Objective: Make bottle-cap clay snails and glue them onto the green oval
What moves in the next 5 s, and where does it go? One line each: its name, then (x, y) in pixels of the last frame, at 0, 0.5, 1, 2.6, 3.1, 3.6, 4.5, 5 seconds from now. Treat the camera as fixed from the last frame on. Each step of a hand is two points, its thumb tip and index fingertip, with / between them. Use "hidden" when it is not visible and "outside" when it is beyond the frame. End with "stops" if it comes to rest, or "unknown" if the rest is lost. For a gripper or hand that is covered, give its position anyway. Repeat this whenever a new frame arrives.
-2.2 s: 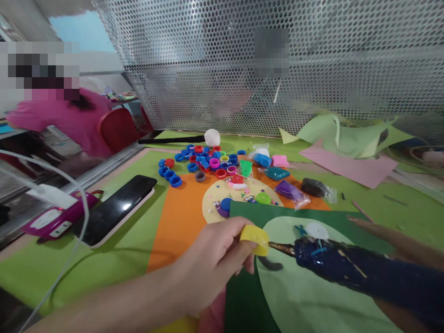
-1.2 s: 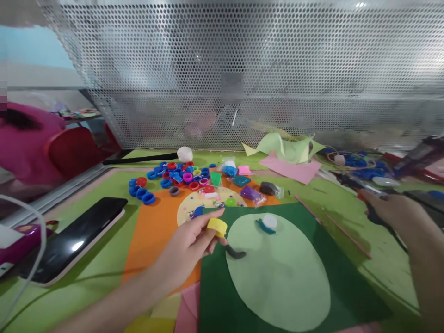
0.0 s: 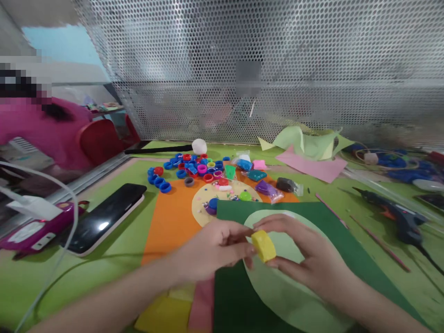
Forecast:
yellow bottle cap: (264, 245) (268, 231) (266, 236) hidden hidden hidden (257, 221) (256, 230)
black clay strip: (250, 246) (250, 246) (250, 246) (255, 266) (256, 265) (252, 248) (245, 222) (243, 230)
left hand: (255, 242)/(254, 254) (237, 228)/(240, 223) (240, 249)/(247, 217) (252, 265)/(255, 226) (254, 263)/(254, 224) (263, 287)/(261, 209) (247, 245)/(253, 202) (247, 245)/(254, 208)
right hand: (264, 253)/(261, 232) (273, 239)/(268, 229) (273, 245)/(265, 232) unknown

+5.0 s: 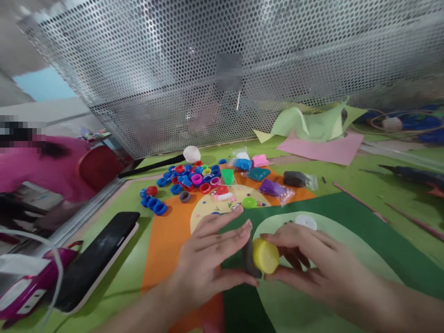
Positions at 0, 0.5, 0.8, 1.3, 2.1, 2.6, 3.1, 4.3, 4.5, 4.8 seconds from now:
yellow bottle cap: (266, 256) (264, 267) (264, 274) (262, 272) (265, 257) (269, 264) (263, 272) (264, 265) stops
black clay strip: (250, 258) (249, 269) (248, 276) (247, 271) (252, 258) (254, 266) (249, 277) (249, 269) (249, 271) (248, 267)
left hand: (257, 281)/(257, 231) (215, 280)/(206, 286) (233, 258)/(228, 276) (240, 257)/(231, 280) (247, 257)/(226, 275) (255, 277)/(230, 283) (243, 257)/(225, 279) (250, 296)/(246, 225) (252, 294)/(247, 227) (245, 278)/(235, 229)

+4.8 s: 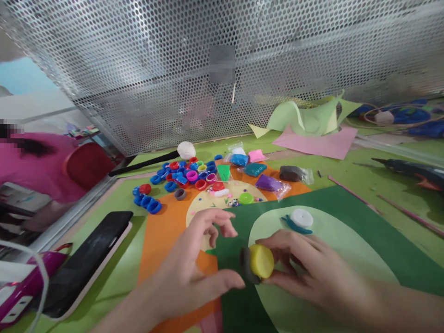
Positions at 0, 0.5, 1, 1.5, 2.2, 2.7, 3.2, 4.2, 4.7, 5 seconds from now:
yellow bottle cap: (262, 261) (258, 267) (258, 267) (263, 246) (254, 275) (241, 259) (249, 263) (249, 260) (258, 252) (259, 248)
black clay strip: (246, 265) (245, 274) (246, 277) (248, 246) (237, 270) (226, 264) (233, 268) (233, 265) (247, 257) (249, 256)
left hand: (243, 277)/(232, 227) (242, 252)/(230, 274) (243, 255)/(233, 275) (253, 265)/(230, 281) (257, 293)/(254, 229) (251, 274)/(238, 216) (258, 274)/(240, 225) (256, 271)/(237, 226) (263, 283)/(244, 237) (237, 235)/(234, 256)
right hand: (268, 274)/(265, 254) (264, 277)/(264, 263) (262, 276)/(262, 262) (261, 257)/(266, 244) (266, 295)/(256, 263) (264, 293)/(270, 275) (260, 286)/(276, 290) (265, 299)/(275, 291) (261, 247)/(266, 253) (263, 240)/(268, 248)

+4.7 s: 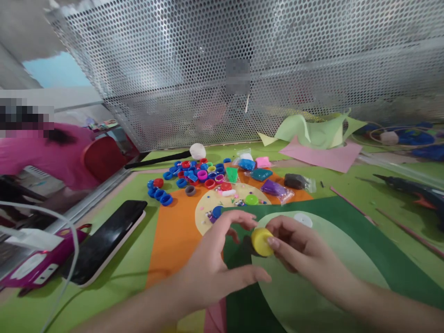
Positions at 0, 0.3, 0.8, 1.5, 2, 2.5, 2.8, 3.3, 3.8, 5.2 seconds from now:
yellow bottle cap: (262, 241) (263, 238) (261, 246) (261, 248) (261, 265) stops
black clay strip: (252, 247) (253, 246) (252, 255) (252, 258) (253, 279) (258, 275) stops
plastic bag of black clay: (298, 181) (298, 181) (298, 181) (298, 181) (298, 181) (298, 181) (298, 181) (298, 181) (298, 183) (212, 208)
left hand: (265, 266)/(250, 229) (244, 227)/(239, 245) (248, 237)/(242, 257) (244, 232)/(234, 250) (246, 254)/(231, 255) (240, 233)/(226, 252) (216, 205)/(205, 227) (221, 205)/(215, 206) (225, 210)/(213, 216) (221, 217)/(206, 238)
right hand: (265, 237)/(268, 245) (267, 231)/(270, 241) (264, 238)/(268, 249) (262, 237)/(268, 250) (257, 253)/(265, 264) (263, 257)/(260, 255) (261, 248)/(261, 250) (300, 189)/(297, 187) (313, 190)/(300, 178) (222, 210)/(245, 223)

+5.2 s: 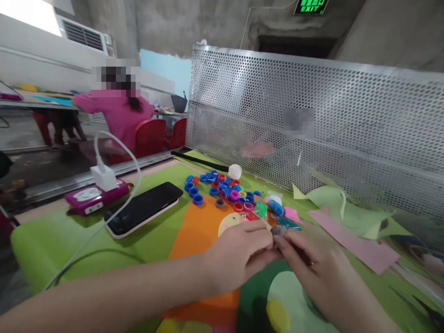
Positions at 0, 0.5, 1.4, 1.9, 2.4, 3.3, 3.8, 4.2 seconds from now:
plastic bag of black clay: (279, 235) (272, 243) (285, 234) (301, 267) (310, 290) (304, 285) (307, 287) (303, 293)
left hand: (274, 246)/(257, 257) (281, 264)/(253, 269) (282, 226)/(257, 237) (283, 261)/(272, 263) (289, 273)/(298, 279) (276, 251)/(288, 256) (279, 264)/(289, 264) (280, 272)/(285, 277)
right hand: (276, 240)/(293, 264) (269, 254)/(277, 273) (297, 245)/(309, 281) (291, 269)/(285, 245) (297, 293)/(287, 271) (293, 289)/(287, 270) (296, 290)/(289, 268) (294, 292)/(286, 282)

